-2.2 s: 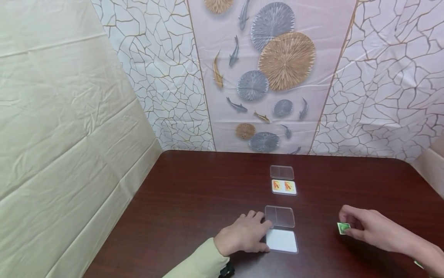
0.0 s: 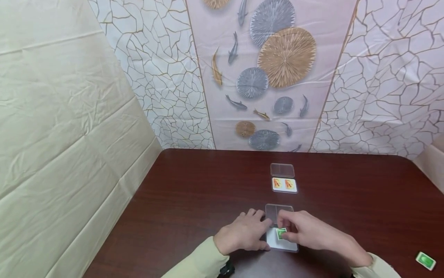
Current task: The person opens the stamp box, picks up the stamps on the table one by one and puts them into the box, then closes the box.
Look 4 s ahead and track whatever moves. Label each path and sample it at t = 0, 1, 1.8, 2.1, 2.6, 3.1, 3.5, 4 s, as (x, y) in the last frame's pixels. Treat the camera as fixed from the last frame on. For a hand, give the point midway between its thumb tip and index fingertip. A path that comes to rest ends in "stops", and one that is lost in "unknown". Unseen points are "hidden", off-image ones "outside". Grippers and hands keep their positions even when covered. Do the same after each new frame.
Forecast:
green postage stamp: (282, 233) (277, 239) (274, 237) stops
right hand: (284, 232) (280, 237) (277, 229) (276, 228) (279, 228) (291, 228) (304, 227) (324, 226)

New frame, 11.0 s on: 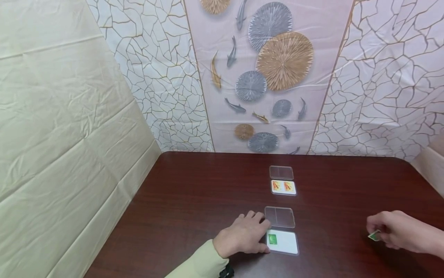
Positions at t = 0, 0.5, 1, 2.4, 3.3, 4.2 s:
green postage stamp: (375, 236) (364, 234) (347, 232) (312, 234) (293, 241) (289, 242)
right hand: (380, 235) (365, 233) (346, 232) (311, 233) (295, 239) (290, 237)

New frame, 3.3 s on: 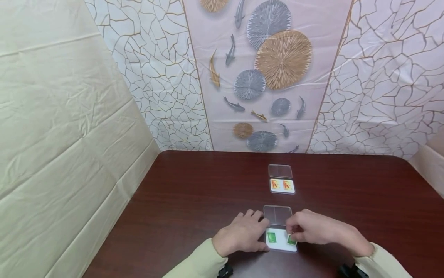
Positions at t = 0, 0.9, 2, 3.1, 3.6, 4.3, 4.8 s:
left hand: (272, 237) (273, 237) (273, 235) (275, 214) (275, 213) (277, 216) (277, 216)
right hand: (293, 238) (288, 236) (288, 236) (288, 217) (288, 217) (289, 220) (290, 221)

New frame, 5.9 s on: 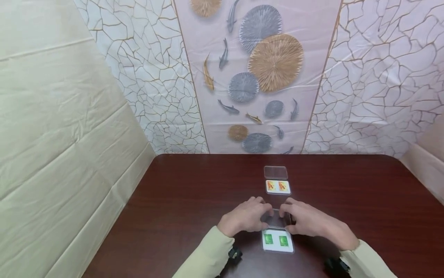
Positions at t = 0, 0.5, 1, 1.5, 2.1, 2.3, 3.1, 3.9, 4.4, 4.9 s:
clear plastic stamp box lid: (277, 219) (276, 223) (276, 227) (277, 233) (277, 236) (277, 238) stops
left hand: (273, 221) (273, 224) (273, 229) (273, 234) (274, 238) (273, 240) (273, 242) (272, 243) (274, 234) (277, 217)
right hand: (285, 223) (285, 227) (286, 231) (288, 237) (289, 241) (289, 243) (289, 244) (288, 245) (289, 236) (289, 216)

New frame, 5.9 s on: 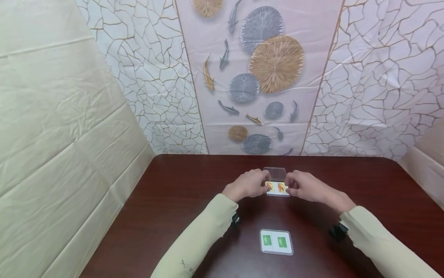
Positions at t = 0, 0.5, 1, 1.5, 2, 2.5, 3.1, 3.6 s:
left hand: (272, 184) (270, 175) (270, 172) (271, 172) (273, 172) stops
right hand: (290, 188) (289, 180) (286, 174) (285, 173) stops

